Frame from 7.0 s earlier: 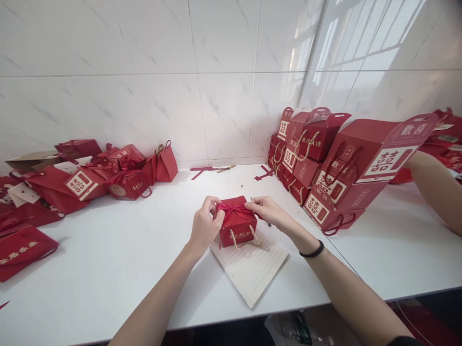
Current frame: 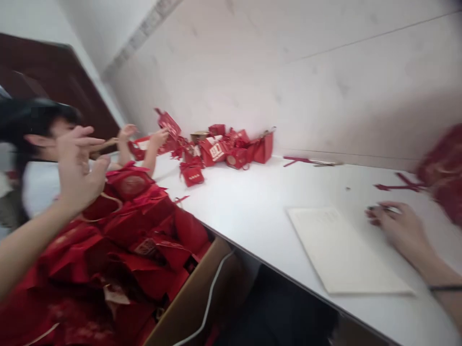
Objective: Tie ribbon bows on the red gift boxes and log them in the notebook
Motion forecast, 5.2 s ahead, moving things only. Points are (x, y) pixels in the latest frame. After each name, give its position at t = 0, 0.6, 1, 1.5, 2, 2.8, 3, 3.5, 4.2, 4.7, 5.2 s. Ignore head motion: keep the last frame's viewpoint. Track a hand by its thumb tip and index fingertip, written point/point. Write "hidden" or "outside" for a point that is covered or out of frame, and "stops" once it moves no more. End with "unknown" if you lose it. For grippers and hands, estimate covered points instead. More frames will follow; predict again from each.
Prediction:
black and clear pen: (383, 210) (395, 210) (389, 207) (376, 209) (372, 211) (373, 211) (375, 209) (390, 206) (391, 217) (365, 223) (358, 226)
lined notebook: (339, 250) (339, 250) (330, 240) (326, 236) (325, 238) (325, 239) (325, 239) (327, 241) (339, 243) stops
left hand: (112, 157)/(108, 147) outside/(436, 325) (410, 345)/(416, 317) (389, 312)/(386, 275) (384, 315)/(387, 276) unknown
right hand: (371, 201)/(382, 208) (383, 194)/(366, 203) (351, 197)/(360, 205) (343, 207)/(357, 220) (343, 215)/(358, 224) (345, 215)/(360, 223) (346, 213)/(361, 222) (367, 192)/(360, 201) (365, 201)/(371, 206) (367, 214)/(351, 203) (368, 211)/(356, 208)

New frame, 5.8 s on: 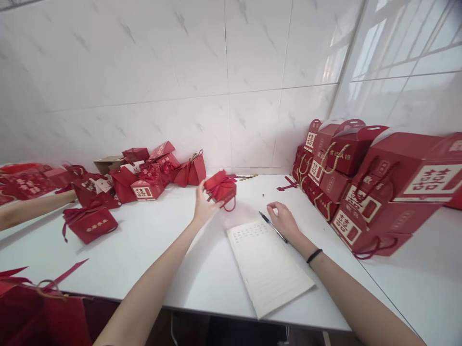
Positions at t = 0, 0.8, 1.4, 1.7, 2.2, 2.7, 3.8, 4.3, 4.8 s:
red hexagonal gift box with ribbon bow and red cord handles: (220, 187) (253, 213) (246, 214) (247, 213) (244, 211) stops
left hand: (222, 201)/(205, 181) (252, 216)/(246, 197) (242, 206)/(243, 200) (245, 215)/(245, 212) (241, 208)/(241, 209) (242, 208)/(241, 208) (234, 209)/(245, 205) (240, 209)/(248, 206) (242, 209)/(247, 206)
right hand: (269, 207)/(266, 208) (265, 203)/(270, 210) (258, 211)/(262, 217) (260, 209)/(264, 215) (254, 215)/(259, 221) (254, 219)/(259, 222) (245, 243)/(259, 243) (249, 222)/(245, 220) (247, 226)/(244, 226)

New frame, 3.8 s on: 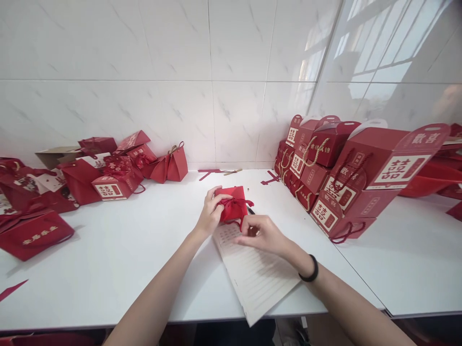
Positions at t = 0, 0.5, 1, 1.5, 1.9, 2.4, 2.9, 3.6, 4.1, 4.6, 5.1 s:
red hexagonal gift box with ribbon bow and red cord handles: (231, 206) (233, 205) (233, 205) (232, 206) (233, 207) (233, 208) (233, 207) (238, 212) stops
left hand: (220, 205)/(232, 200) (227, 204)/(235, 201) (229, 204)/(234, 201) (231, 206)/(232, 205) (231, 207)/(232, 208) (231, 207)/(231, 208) (230, 206)/(231, 207) (236, 212)/(238, 212) stops
right hand: (233, 240)/(248, 238) (237, 218)/(232, 215) (235, 222)/(231, 222) (230, 228)/(222, 226) (228, 230)/(222, 231) (226, 232)/(220, 233) (221, 248)/(214, 253) (249, 212)/(246, 211) (255, 210)/(254, 214) stops

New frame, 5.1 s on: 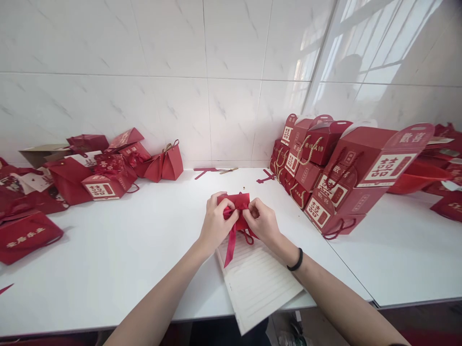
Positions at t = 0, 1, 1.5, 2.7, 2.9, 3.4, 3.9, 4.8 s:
left hand: (234, 210)/(234, 213) (234, 208)/(233, 211) (235, 211)/(235, 214) (225, 209)/(228, 207) (225, 209)/(228, 208) (222, 206)/(223, 204) (224, 202)/(222, 215) (225, 206)/(220, 210)
right hand: (248, 210)/(252, 214) (246, 211)/(251, 213) (244, 201)/(256, 214) (236, 224)/(247, 185) (234, 235)/(242, 189) stops

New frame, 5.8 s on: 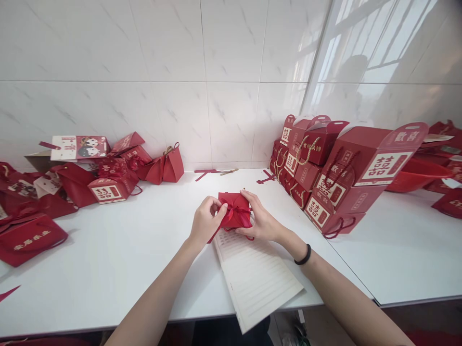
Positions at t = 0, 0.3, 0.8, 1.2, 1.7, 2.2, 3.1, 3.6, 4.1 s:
right hand: (236, 232)/(239, 191) (236, 232)/(239, 191) (235, 232)/(239, 191) (235, 233)/(238, 191) (251, 205)/(251, 203) (245, 208)/(249, 215) (248, 204)/(250, 212) stops

